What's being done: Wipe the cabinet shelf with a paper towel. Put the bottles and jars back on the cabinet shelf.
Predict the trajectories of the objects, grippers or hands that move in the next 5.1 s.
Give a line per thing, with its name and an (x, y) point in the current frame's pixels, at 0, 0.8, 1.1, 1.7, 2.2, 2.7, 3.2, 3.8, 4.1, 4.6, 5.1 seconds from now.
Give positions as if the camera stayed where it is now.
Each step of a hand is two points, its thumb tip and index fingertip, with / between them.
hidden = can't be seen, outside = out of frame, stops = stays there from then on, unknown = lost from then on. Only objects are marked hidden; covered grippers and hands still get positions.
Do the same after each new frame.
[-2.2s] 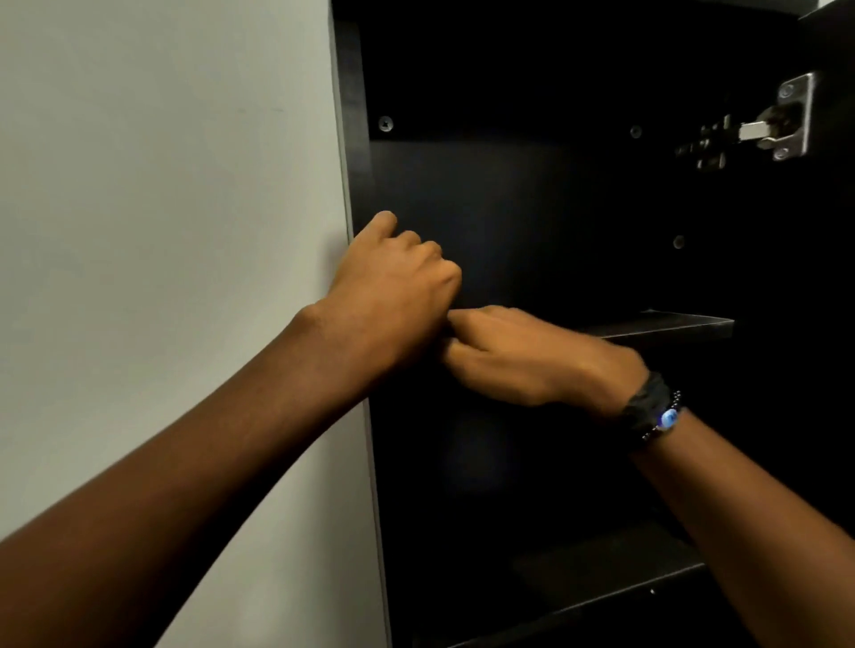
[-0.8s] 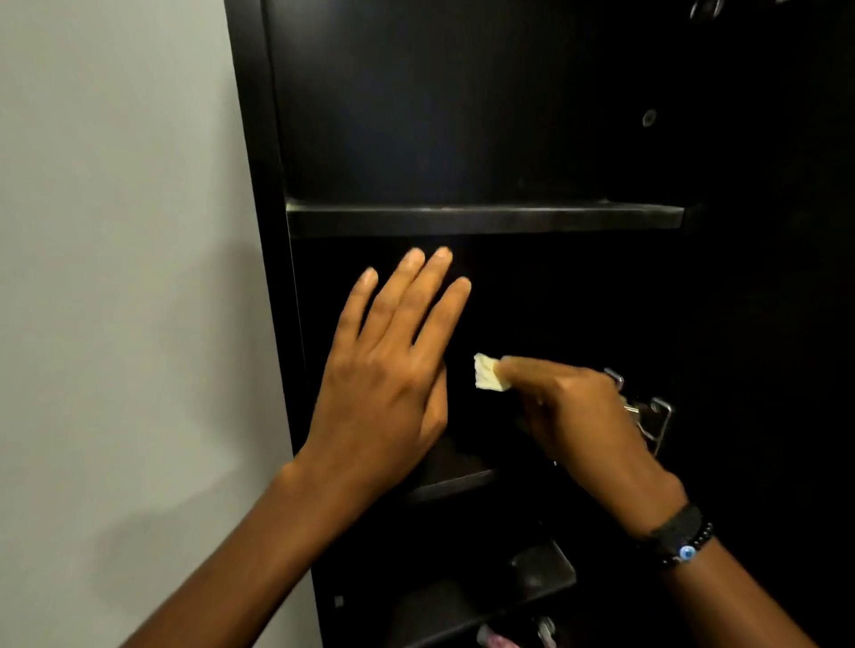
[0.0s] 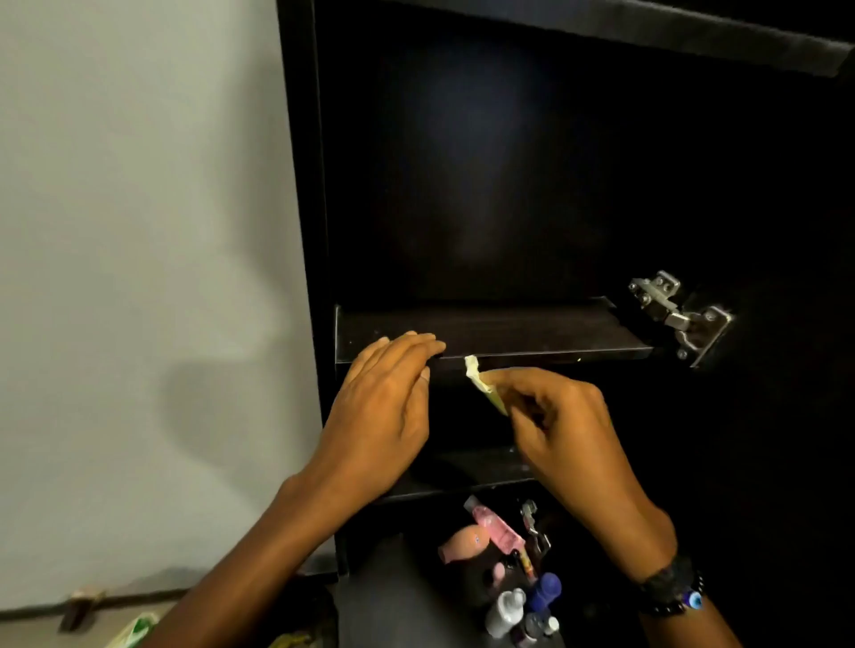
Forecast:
crumpled white paper towel: (482, 381) outside outside (235, 623) hidden hidden hidden hidden hidden hidden hidden
white spray bottle: (504, 613) (504, 613) (504, 613) (504, 613) (504, 613) (504, 613) (504, 613) (509, 605) (508, 601) (491, 562) (451, 401)
blue lotion bottle: (544, 593) (544, 593) (544, 593) (544, 593) (544, 593) (544, 593) (544, 593) (538, 591) (536, 596) (534, 561) (515, 404)
left hand: (423, 373)/(444, 340) outside/(293, 645) outside outside outside outside/(369, 626) (447, 614)/(445, 591) (520, 616)/(515, 591) (517, 603)/(509, 589) (504, 545)/(498, 538) (472, 354)/(470, 319)
right hand: (509, 404)/(478, 375) (322, 634)/outside outside/(249, 647) (242, 631)/(252, 614) outside/(284, 631) (428, 611)/(430, 590) (516, 593)/(508, 571) (556, 611)/(545, 566) (550, 609)/(540, 569) (541, 562)/(553, 521) (517, 365)/(546, 328)

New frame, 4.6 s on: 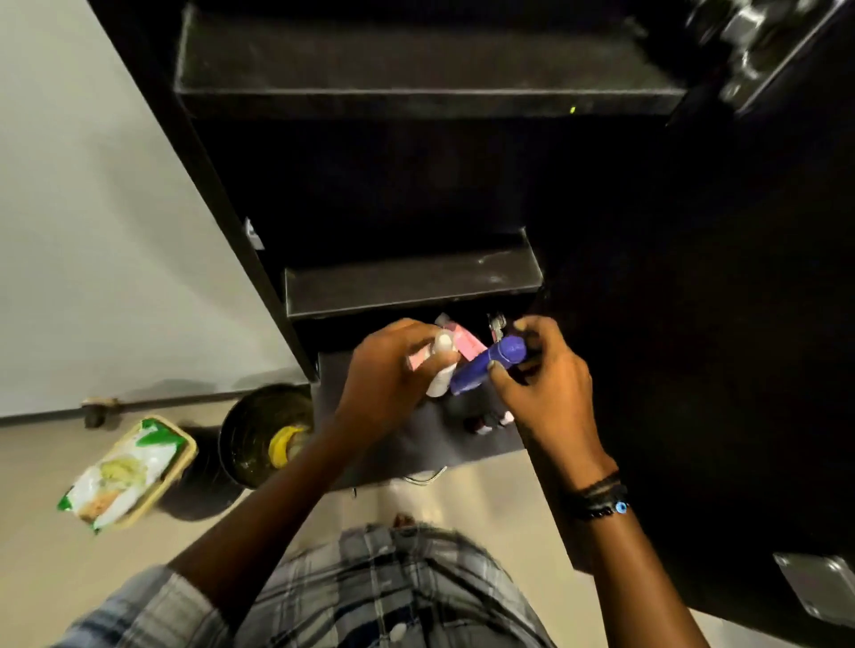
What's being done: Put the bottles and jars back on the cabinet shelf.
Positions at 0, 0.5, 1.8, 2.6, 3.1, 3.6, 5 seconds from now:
white spray bottle: (441, 366) (296, 92) hidden hidden hidden hidden hidden
blue lotion bottle: (486, 365) (430, 115) hidden hidden hidden hidden hidden
left hand: (454, 351)/(449, 344) outside unknown
right hand: (494, 366)/(512, 328) (441, 40)/outside unknown

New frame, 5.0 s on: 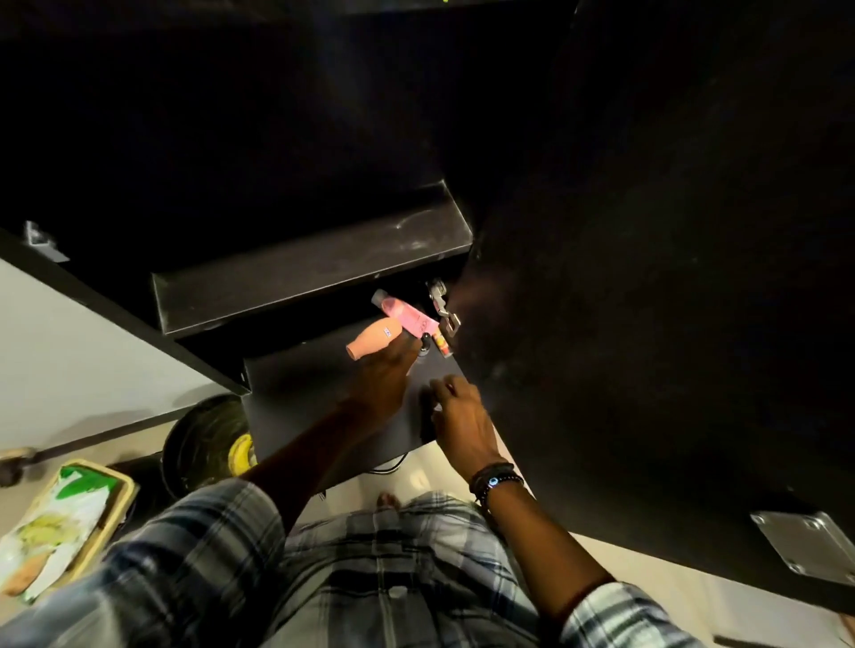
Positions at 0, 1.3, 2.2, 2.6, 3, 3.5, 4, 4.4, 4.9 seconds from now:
small pink roll-on bottle: hidden (224, 286) hidden hidden (187, 233) stops
dark red bottle with black cap: hidden (286, 276) (235, 214) (235, 230) (223, 228) stops
small dark bottle with blue label: (425, 343) (425, 343) (425, 343) (425, 343) (425, 343) (425, 343) (418, 351) (412, 356) (284, 306)
dark nail polish bottle with white cap: hidden hidden hidden hidden hidden hidden hidden (448, 381) (371, 266)
left hand: (400, 392)/(411, 349) (202, 281)/(203, 252) (175, 239)/(181, 234) (180, 265)/(174, 231) (241, 330)/(223, 239) (378, 378)/(390, 343) (419, 347)/(428, 321) (408, 353)/(409, 342) (274, 280)/(274, 281)
right hand: (439, 412)/(430, 388) (287, 293)/(294, 251) (228, 236)/(230, 177) (238, 250)/(254, 216) (311, 295)/(323, 250) (452, 394)/(455, 357) (463, 398)/(450, 380) (453, 386)/(449, 372) (358, 282)/(386, 232)

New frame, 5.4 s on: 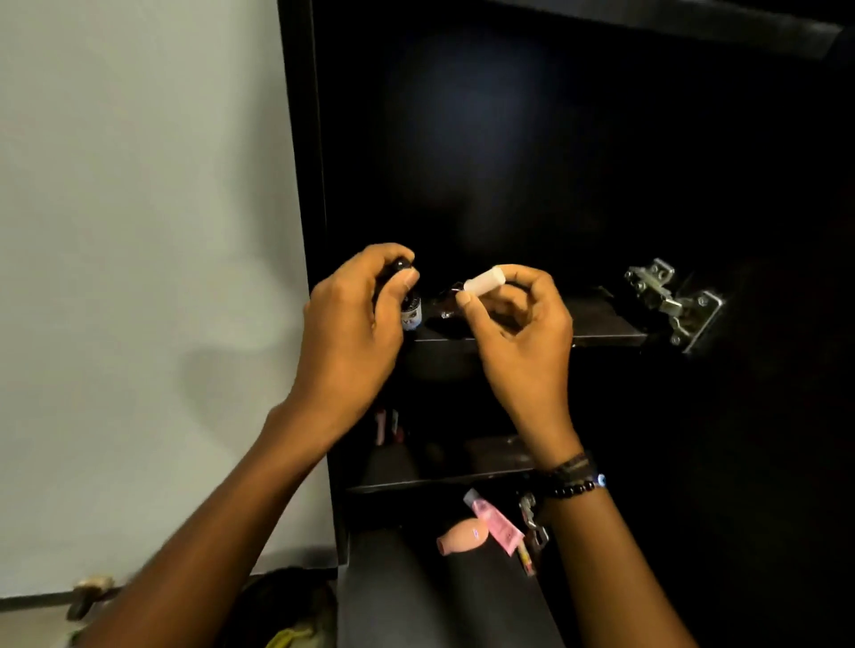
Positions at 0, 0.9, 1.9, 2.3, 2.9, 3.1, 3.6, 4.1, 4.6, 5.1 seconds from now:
small dark bottle with blue label: (409, 305) (393, 282) stops
dark nail polish bottle with white cap: (470, 290) (416, 263) stops
peach oval bottle: (464, 537) (464, 537) (464, 537) (464, 537) (469, 532) (464, 532) (441, 535) (403, 534) (392, 442) (440, 278)
pink cream tube: (496, 522) (496, 522) (496, 522) (496, 522) (493, 516) (488, 522) (474, 538) (463, 562) (524, 425) (526, 292)
left hand: (409, 271)/(416, 252) (395, 282)/(379, 237) (441, 537)/(451, 480) (450, 562)/(455, 541) (452, 560)/(460, 552) (453, 563)/(456, 559) (450, 561)/(442, 566) (396, 577)/(409, 581) (396, 452)/(401, 401) (454, 279)/(433, 227)
right hand: (464, 298)/(491, 276) (412, 276)/(421, 251) (471, 540)/(508, 495) (514, 592)/(534, 555) (497, 563)/(498, 546) (493, 559)/(493, 528) (472, 580)/(474, 571) (490, 574)/(496, 563) (562, 460)/(576, 452) (567, 286)/(573, 275)

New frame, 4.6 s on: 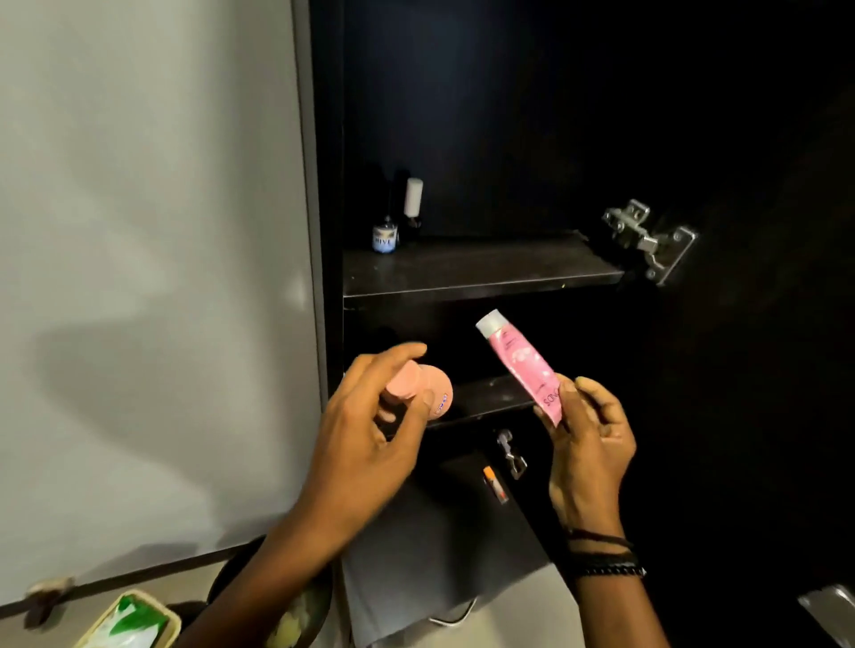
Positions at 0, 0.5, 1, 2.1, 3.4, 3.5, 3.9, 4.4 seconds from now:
peach oval bottle: (422, 387) (465, 220) (454, 207) (472, 310) (425, 361) (423, 362) (421, 360) (458, 350)
pink cream tube: (524, 363) (519, 237) (492, 241) (523, 248) stops
left hand: (427, 396)/(429, 347) (480, 221)/(460, 166) (462, 198)/(445, 138) (454, 312)/(462, 267) (413, 435)/(396, 389) (413, 435)/(395, 389) (413, 436)/(399, 391) (415, 431)/(403, 389)
right hand: (563, 389)/(576, 381) (559, 229)/(567, 217) (512, 230)/(517, 225) (465, 343)/(467, 300) (422, 375)/(435, 367) (421, 377)/(435, 369) (421, 375)/(432, 362) (457, 361)/(465, 349)

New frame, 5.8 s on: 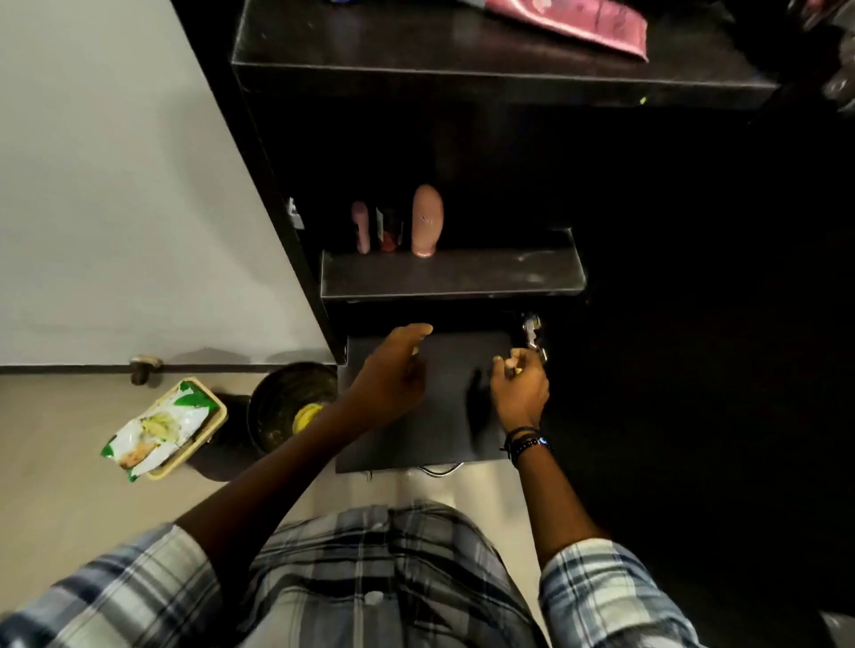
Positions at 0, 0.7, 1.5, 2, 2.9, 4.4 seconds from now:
lip balm stick with orange end: (514, 366) (518, 369) (396, 186) outside outside outside
left hand: (428, 368)/(430, 334) (411, 397)/(417, 359) (397, 220)/(401, 168) (346, 51)/outside (336, 49)/outside (327, 64)/outside
right hand: (499, 359)/(509, 356) (507, 381)/(511, 376) (437, 188)/(431, 158) outside outside outside

